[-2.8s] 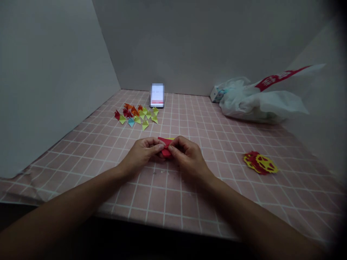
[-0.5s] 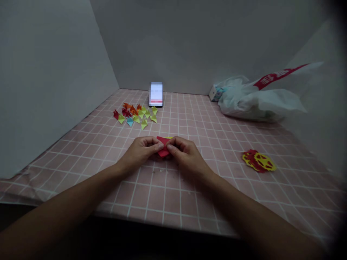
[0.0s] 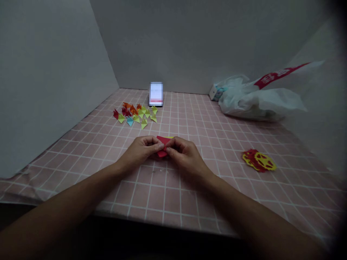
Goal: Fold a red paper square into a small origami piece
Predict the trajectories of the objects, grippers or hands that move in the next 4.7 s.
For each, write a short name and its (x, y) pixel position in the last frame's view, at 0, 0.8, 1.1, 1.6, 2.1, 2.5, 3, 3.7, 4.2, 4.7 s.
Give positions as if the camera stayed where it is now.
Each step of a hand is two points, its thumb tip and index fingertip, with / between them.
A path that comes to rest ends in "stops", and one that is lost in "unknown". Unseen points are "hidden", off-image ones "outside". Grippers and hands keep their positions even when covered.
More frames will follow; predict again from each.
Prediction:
right hand: (165, 148)/(163, 152) (164, 147)/(166, 152) (166, 147)/(166, 153) (165, 149)/(163, 151) (170, 146)/(169, 150) (170, 147)/(169, 149) (170, 147)/(170, 149) (172, 147)/(173, 149) stops

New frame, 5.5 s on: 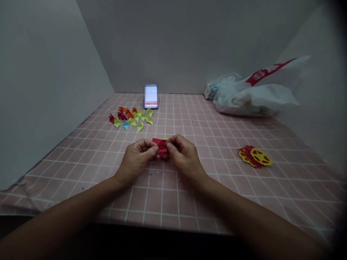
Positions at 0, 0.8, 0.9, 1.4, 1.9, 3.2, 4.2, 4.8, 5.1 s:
right hand: (167, 144)/(166, 148) (162, 145)/(163, 145) (159, 148)/(162, 148) (159, 150)/(159, 144) (159, 150)/(158, 146) (160, 150)/(161, 145) (157, 152)/(157, 147) (160, 148)/(159, 147) (161, 145)/(163, 148)

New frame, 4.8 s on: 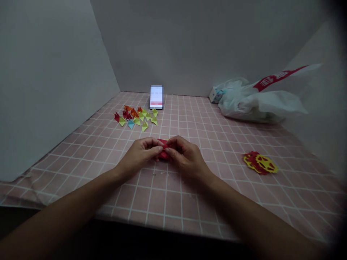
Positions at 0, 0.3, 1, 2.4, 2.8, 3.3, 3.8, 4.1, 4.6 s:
right hand: (165, 149)/(164, 148) (167, 146)/(168, 149) (167, 148)/(166, 145) (168, 146)/(172, 149) (165, 149)/(168, 151) (165, 151)/(165, 150) (168, 152)/(163, 152) (162, 149)/(166, 150) (168, 144)/(168, 152)

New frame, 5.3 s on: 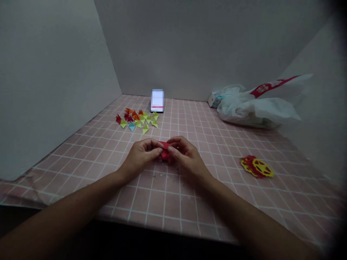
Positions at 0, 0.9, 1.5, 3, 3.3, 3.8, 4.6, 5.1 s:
right hand: (166, 147)/(167, 145) (169, 153)/(168, 155) (166, 154)/(166, 159) (170, 151)/(171, 157) (171, 154)/(171, 160) (171, 153)/(170, 158) (168, 153)/(167, 154) (170, 152)/(170, 154)

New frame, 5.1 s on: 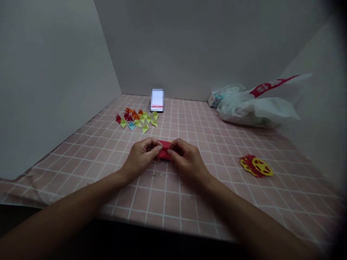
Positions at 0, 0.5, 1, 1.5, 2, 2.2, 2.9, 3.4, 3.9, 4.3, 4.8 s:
small folded red paper: (164, 152) (165, 152) (165, 152) (165, 152) (158, 172) (162, 200) outside outside outside outside outside
left hand: (164, 147)/(161, 150) (163, 147)/(163, 149) (164, 148)/(161, 150) (163, 148)/(161, 150) (160, 168)/(160, 169) (166, 203)/(163, 195) outside outside unknown
right hand: (170, 151)/(170, 153) (168, 150)/(167, 153) (169, 150)/(169, 155) (169, 151)/(170, 156) (169, 170)/(167, 179) (173, 193)/(171, 206) outside outside outside outside outside

